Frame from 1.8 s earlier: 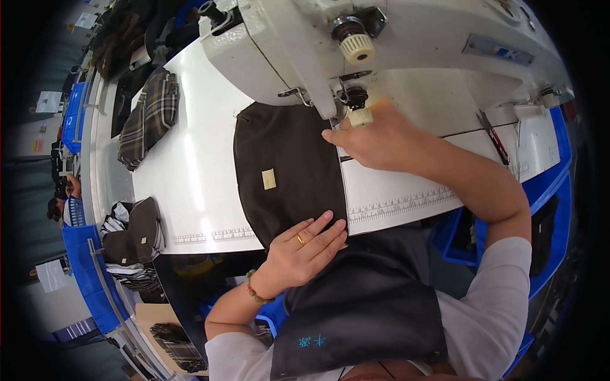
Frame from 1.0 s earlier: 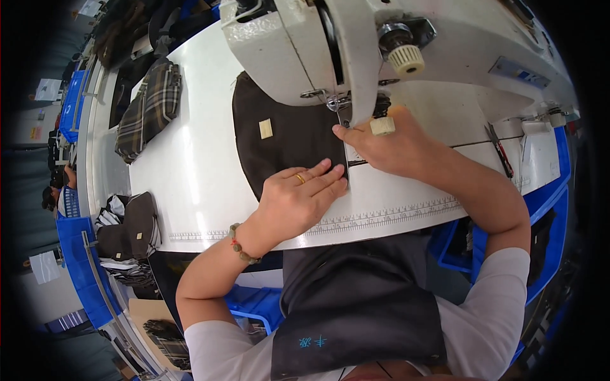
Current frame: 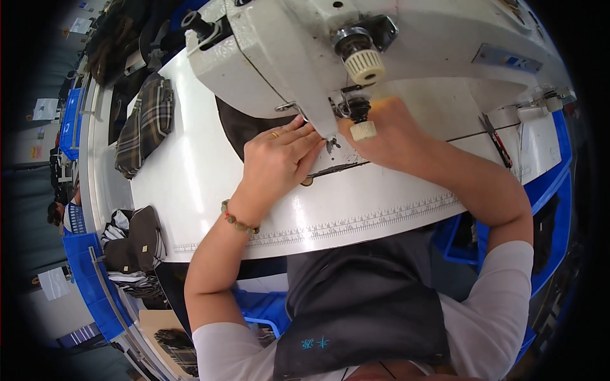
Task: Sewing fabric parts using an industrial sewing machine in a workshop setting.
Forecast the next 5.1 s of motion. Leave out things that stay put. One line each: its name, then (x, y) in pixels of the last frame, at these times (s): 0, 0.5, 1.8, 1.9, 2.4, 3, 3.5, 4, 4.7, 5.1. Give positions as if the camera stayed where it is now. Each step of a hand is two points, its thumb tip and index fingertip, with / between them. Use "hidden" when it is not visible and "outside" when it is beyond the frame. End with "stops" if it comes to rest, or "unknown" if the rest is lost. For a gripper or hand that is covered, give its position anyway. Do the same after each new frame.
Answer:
dark brown fabric panel with label: (246, 126) (243, 132) (262, 185) (278, 199) (539, 247) hidden hidden hidden hidden hidden
plaid fabric panel: (145, 123) (145, 123) (145, 123) (145, 123) (145, 123) (145, 123) (145, 123) (143, 118) (150, 120) (87, 188)
left hand: (315, 140)/(317, 130) (317, 144)/(316, 129) (327, 197)/(333, 175) (342, 227)/(349, 211) (316, 227)/(319, 219) (310, 215)/(312, 201) (156, 143)/(151, 133) (161, 133)/(157, 126) (141, 127)/(138, 130) (75, 191)/(73, 170)
right hand: (348, 132)/(360, 131) (350, 133)/(359, 131) (330, 163)/(325, 154) (334, 197)/(325, 185) (542, 289)/(547, 281) (470, 169)/(476, 167) (311, 199)/(331, 189) (313, 197)/(331, 187) (313, 194)/(332, 184) (311, 197)/(319, 190)

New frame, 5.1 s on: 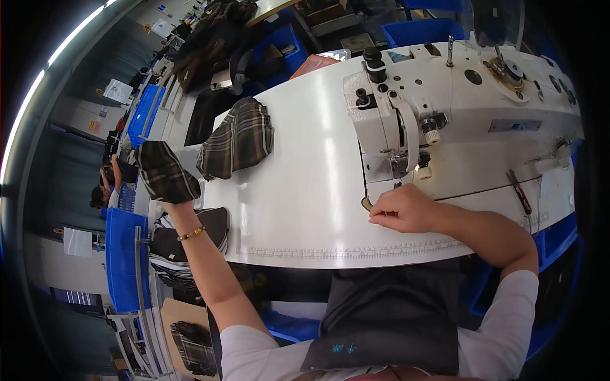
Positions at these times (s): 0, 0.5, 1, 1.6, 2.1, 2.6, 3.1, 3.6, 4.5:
plaid fabric panel: (166, 173) (331, 202) (330, 213) (328, 215) (333, 217) (362, 181) (356, 219) (371, 198) (382, 192)
dark brown fabric panel with label: (212, 229) (212, 229) (212, 229) (204, 234) (296, 245) (342, 228) (341, 264) (357, 241) (361, 235)
left hand: (153, 170)/(156, 153) (355, 218)/(353, 187) (305, 208)/(289, 191) (203, 236)/(206, 240) (293, 214)/(285, 220) (349, 205)/(336, 170) (338, 249)/(342, 239) (346, 228)/(347, 223) (367, 209)/(352, 207)
right hand: (374, 224)/(380, 221) (380, 207)/(373, 173) (380, 203)/(379, 200) (384, 207)/(376, 208) (377, 216)/(373, 215) (378, 210)/(384, 205) (386, 243)/(389, 241) (378, 219)/(383, 212) (384, 207)/(394, 203)

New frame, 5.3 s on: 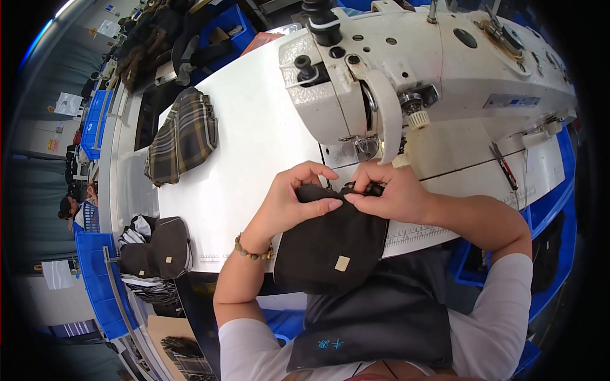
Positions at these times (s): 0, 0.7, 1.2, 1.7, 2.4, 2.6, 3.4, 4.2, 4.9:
plaid fabric panel: (349, 188) hidden hidden (333, 186) (330, 180) (331, 180) (362, 237) (312, 248) (302, 215)
dark brown fabric panel with label: (330, 242) (332, 243) (339, 247) (315, 238) (313, 234) (312, 234) (310, 234) (293, 211) (296, 184)
left hand: (340, 198)/(330, 195) (334, 205)/(333, 199) (340, 204)/(335, 200) (314, 191)/(307, 189) (306, 180)/(300, 181) (304, 179)/(299, 181) (304, 178)/(300, 179) (329, 157)/(328, 146) (326, 141)/(325, 133)
right hand: (351, 200)/(364, 195) (350, 197)/(361, 192) (349, 203)/(355, 197) (346, 206)/(361, 202) (350, 197)/(348, 191) (349, 203)/(351, 196) (356, 199)/(342, 196) (355, 199)/(359, 195) (364, 187)/(362, 177)

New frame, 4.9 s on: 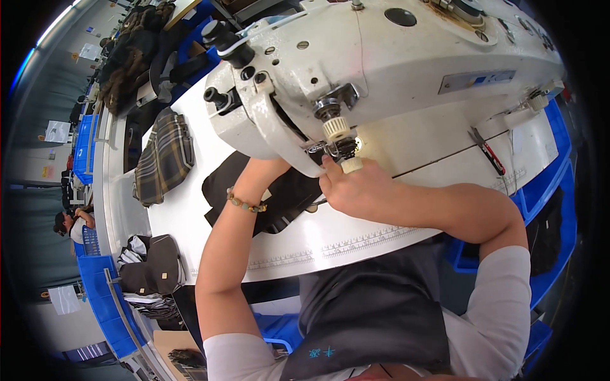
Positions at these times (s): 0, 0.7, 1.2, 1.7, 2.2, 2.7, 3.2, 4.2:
dark brown fabric panel with label: (272, 193) (238, 187) (235, 187) (240, 189) (247, 194) (246, 194) (247, 192) (257, 190)
left hand: (299, 146)/(297, 139) (286, 202)/(311, 172) (288, 178)/(302, 161) (313, 170)/(313, 160) (315, 187)/(325, 170) (315, 190)/(325, 174) (315, 175)/(322, 158) (304, 199)/(320, 175)
right hand: (339, 189)/(335, 179) (339, 204)/(338, 196) (338, 214)/(328, 197) (338, 216)/(333, 201) (338, 220)/(336, 210) (338, 219)/(331, 207) (337, 206)/(328, 192) (332, 217)/(329, 204)

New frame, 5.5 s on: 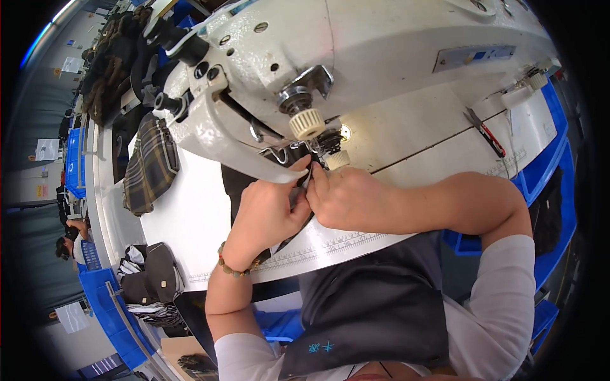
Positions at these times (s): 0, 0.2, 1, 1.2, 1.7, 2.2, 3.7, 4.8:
plaid fabric panel: (291, 229) (303, 202) (291, 217) (314, 217) hidden hidden hidden hidden
dark brown fabric panel with label: (241, 190) (243, 192) (259, 181) (265, 185) (271, 203) (264, 186) (251, 183) (232, 172)
left hand: (301, 201)/(305, 167) (309, 206)/(315, 163) (263, 209)/(266, 200) (297, 221)/(301, 209) (324, 221)/(329, 202) (322, 199)/(327, 180) (301, 200)/(319, 183) (301, 164)/(301, 156)
right hand: (332, 198)/(325, 180) (335, 200)/(328, 182) (321, 215)/(315, 210) (335, 240)/(332, 235) (354, 249)/(338, 226) (348, 227)/(339, 209) (344, 219)/(338, 205) (336, 190)/(338, 184)

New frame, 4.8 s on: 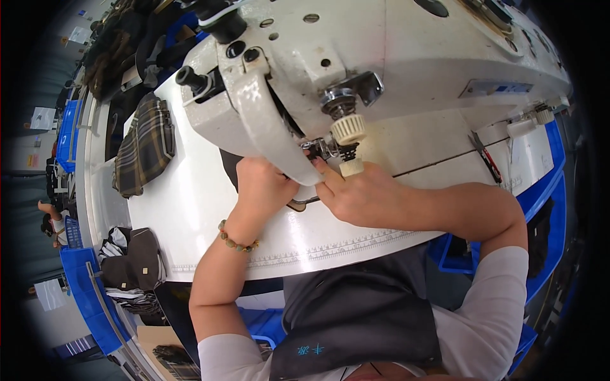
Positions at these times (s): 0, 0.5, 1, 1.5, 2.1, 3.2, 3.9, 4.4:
dark brown fabric panel with label: (232, 164) (235, 169) (233, 159) (233, 169) (233, 180) (230, 177) (287, 242) (298, 245)
left hand: (303, 164)/(304, 156) (303, 177)/(311, 164) (295, 176)/(306, 157) (287, 172)/(296, 156) (309, 178)/(312, 153) (302, 173)/(306, 167) (285, 194)/(257, 172) (290, 193)/(280, 177)
right hand: (334, 195)/(337, 189) (331, 202)/(327, 189) (331, 192)/(332, 186) (326, 194)/(325, 187) (332, 199)/(331, 188) (334, 195)/(332, 185) (317, 203)/(324, 181) (322, 192)/(322, 177)

